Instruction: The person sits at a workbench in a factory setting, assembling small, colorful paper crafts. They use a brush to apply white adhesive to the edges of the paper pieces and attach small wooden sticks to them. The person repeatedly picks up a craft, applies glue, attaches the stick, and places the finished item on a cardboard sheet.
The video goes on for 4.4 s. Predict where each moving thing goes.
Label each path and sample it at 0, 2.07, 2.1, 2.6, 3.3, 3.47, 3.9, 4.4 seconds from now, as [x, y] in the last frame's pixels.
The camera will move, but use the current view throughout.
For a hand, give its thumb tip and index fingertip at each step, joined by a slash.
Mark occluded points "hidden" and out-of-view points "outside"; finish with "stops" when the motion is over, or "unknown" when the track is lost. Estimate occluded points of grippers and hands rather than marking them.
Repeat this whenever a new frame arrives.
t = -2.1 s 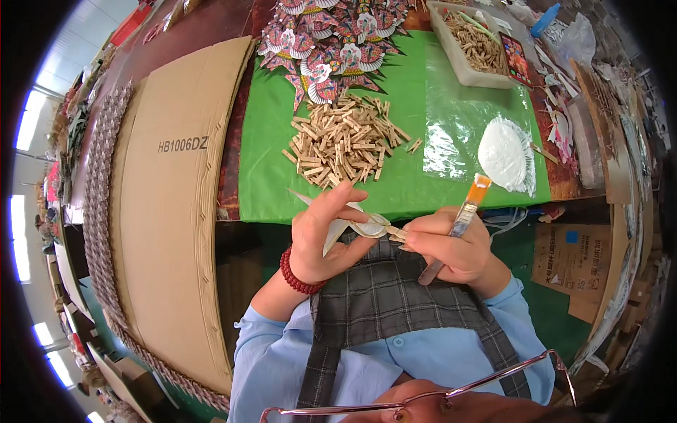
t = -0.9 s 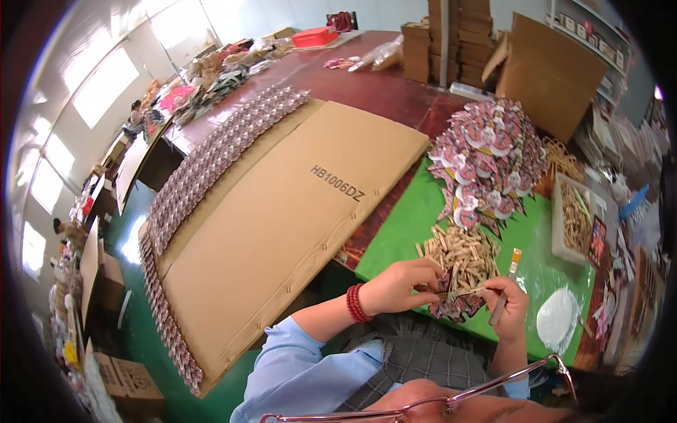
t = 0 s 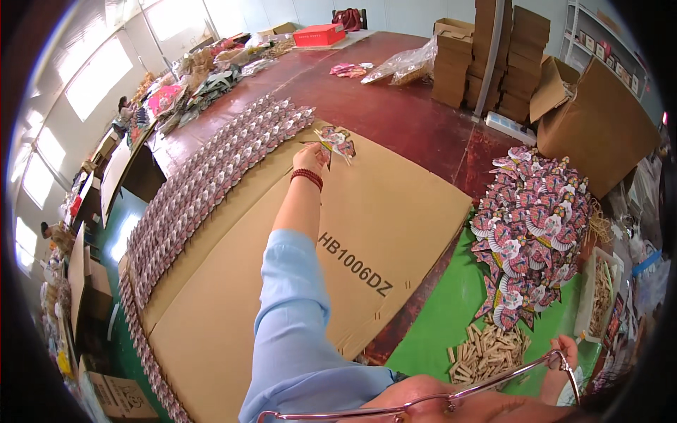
small brush with orange bristles: hidden [556, 372] [557, 374] [555, 399] [553, 386] [551, 387] [549, 400] [553, 401]
colorful paper swallow kite: [499, 241] [499, 241] [499, 241] [507, 235] [535, 359] [531, 372] [529, 383] [531, 392]
left hand: [317, 142]/[318, 142] [407, 228]/[406, 208] [428, 248]/[430, 228] [496, 258]/[487, 205] [521, 371]/[515, 327] [513, 382]/[513, 344] [511, 395]/[517, 388] [513, 399]/[519, 396]
right hand: [553, 344]/[562, 336] [544, 368]/[550, 360] [544, 370]/[551, 362] [540, 396]/[548, 388] [535, 386]/[550, 374] [536, 384]/[542, 379] [535, 399]/[537, 396] [530, 407]/[546, 391]

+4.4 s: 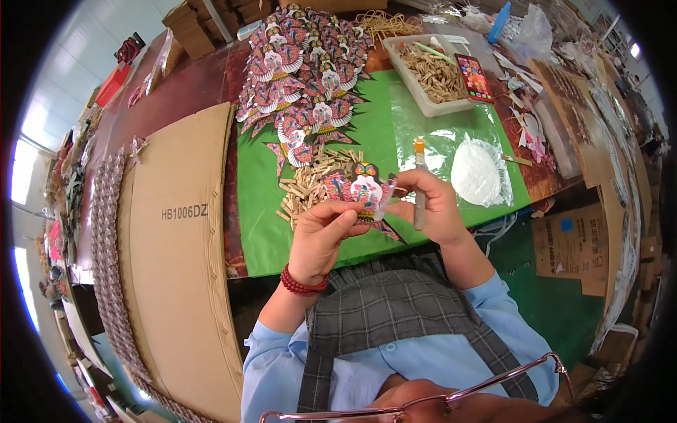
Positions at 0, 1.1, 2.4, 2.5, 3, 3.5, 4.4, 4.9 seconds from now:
small brush with orange bristles: [420, 185] [424, 202] [463, 196] [468, 194] [468, 193] [463, 201] [421, 233] [424, 232]
colorful paper swallow kite: [365, 194] [361, 190] [378, 202] [376, 201] [370, 197] [366, 194] [361, 189] [358, 190]
left hand: [349, 214]/[357, 207] [375, 224]/[365, 199] [368, 208]/[376, 207] [364, 208]/[374, 205] [361, 204]/[370, 203] [358, 203]/[366, 200] [352, 201]/[360, 202] [354, 200]/[357, 203]
right hand: [387, 209]/[391, 181] [391, 220]/[397, 209] [447, 201]/[441, 192] [454, 198]/[449, 190] [456, 201]/[451, 190] [451, 202]/[445, 195] [412, 222]/[412, 214] [419, 223]/[419, 215]

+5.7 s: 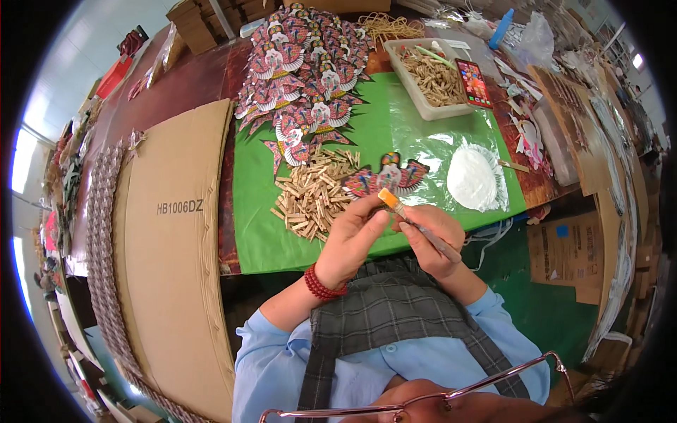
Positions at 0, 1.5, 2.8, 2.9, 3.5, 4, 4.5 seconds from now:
small brush with orange bristles: [419, 225] [398, 233] [476, 213] [468, 219] [460, 221] [459, 212] [453, 193]
colorful paper swallow kite: [387, 182] [400, 185] [365, 174] [379, 175] [392, 167] stops
left hand: [383, 215]/[388, 192] [376, 209]/[391, 184] [336, 194]/[353, 180] [350, 191]/[368, 178] [371, 180]/[381, 171] unknown
right hand: [405, 226]/[407, 211] [389, 231]/[389, 217] [471, 214]/[472, 207] [465, 217]/[464, 209] [458, 219]/[455, 216] [458, 212]/[456, 214] [450, 193]/[455, 199]

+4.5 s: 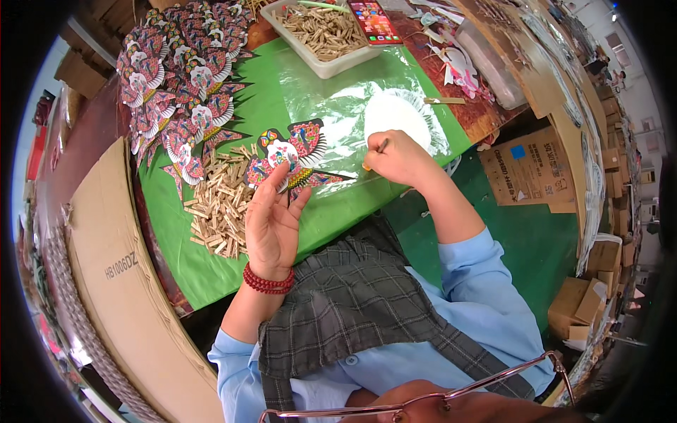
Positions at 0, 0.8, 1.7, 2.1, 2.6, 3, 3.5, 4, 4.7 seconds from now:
small brush with orange bristles: [376, 153] [397, 167] [392, 174] [373, 157] [381, 160] [391, 184] [400, 171] [389, 189] [462, 213]
colorful paper swallow kite: [286, 159] [284, 159] [292, 155] [284, 155] [282, 157] [273, 158] [270, 157] [265, 153] [338, 149]
left hand: [263, 187]/[280, 166] [262, 188]/[279, 167] [272, 181]/[287, 161] [264, 184]/[276, 162] [261, 188]/[275, 165] [255, 190]/[267, 167] [257, 192]/[264, 166] [301, 201]/[272, 164] [351, 220]/[343, 159]
right hand: [372, 155]/[380, 159] [391, 167]/[387, 166] [390, 176]/[388, 176] [377, 155]/[382, 161] [380, 158]/[382, 163] [392, 183]/[389, 179] [404, 164]/[394, 165] [395, 195]/[394, 187] [471, 213]/[468, 215]

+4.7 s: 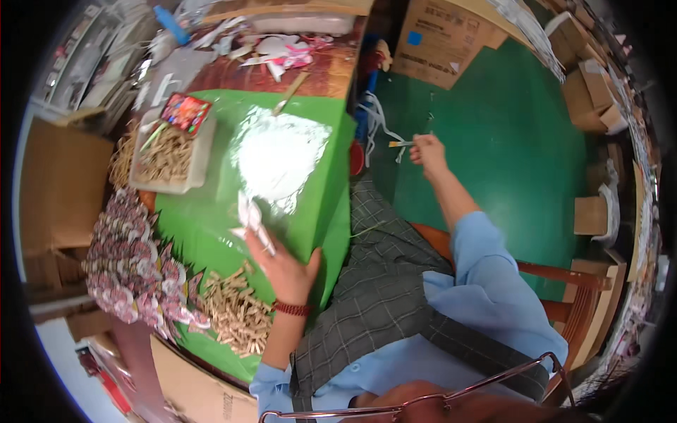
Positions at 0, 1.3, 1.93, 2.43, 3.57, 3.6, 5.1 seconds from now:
small brush with orange bristles: [409, 144] hidden hidden [367, 145] [372, 145] [370, 150] hidden
colorful paper swallow kite: [253, 222] [237, 274] [237, 278] [240, 269] [243, 244] [241, 243] [235, 261]
left hand: [315, 253]/[261, 227] [312, 279]/[252, 265] [311, 285]/[252, 266] [311, 283]/[250, 264] [314, 254]/[251, 243] [315, 255]/[251, 244] [306, 274]/[252, 252]
right hand: [415, 136]/[416, 139] [343, 176]/[346, 177] [342, 173]/[344, 173] [379, 144]/[372, 142] [377, 150]/[371, 146] [371, 154]/[366, 151] [326, 175]/[327, 174]

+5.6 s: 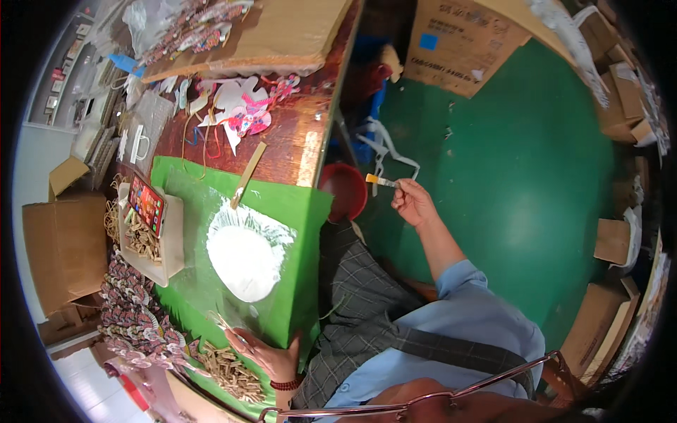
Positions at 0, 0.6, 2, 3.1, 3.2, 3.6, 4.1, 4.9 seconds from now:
small brush with orange bristles: [391, 184] [382, 254] [273, 305] [253, 315] [251, 314] [264, 319] [263, 316] [247, 303]
colorful paper swallow kite: [228, 329] [218, 325] [216, 309] stops
left hand: [298, 332]/[234, 329] [286, 325]/[225, 333] [259, 319]/[222, 315] [257, 319]/[217, 316] [256, 318]/[222, 315] [258, 319]/[211, 315] stops
right hand: [404, 182]/[400, 182] [403, 258]/[399, 250] [269, 305]/[275, 307] [248, 311]/[252, 309] [249, 313]/[251, 308] [267, 320]/[257, 316] [265, 321]/[265, 318] [249, 310]/[254, 305]

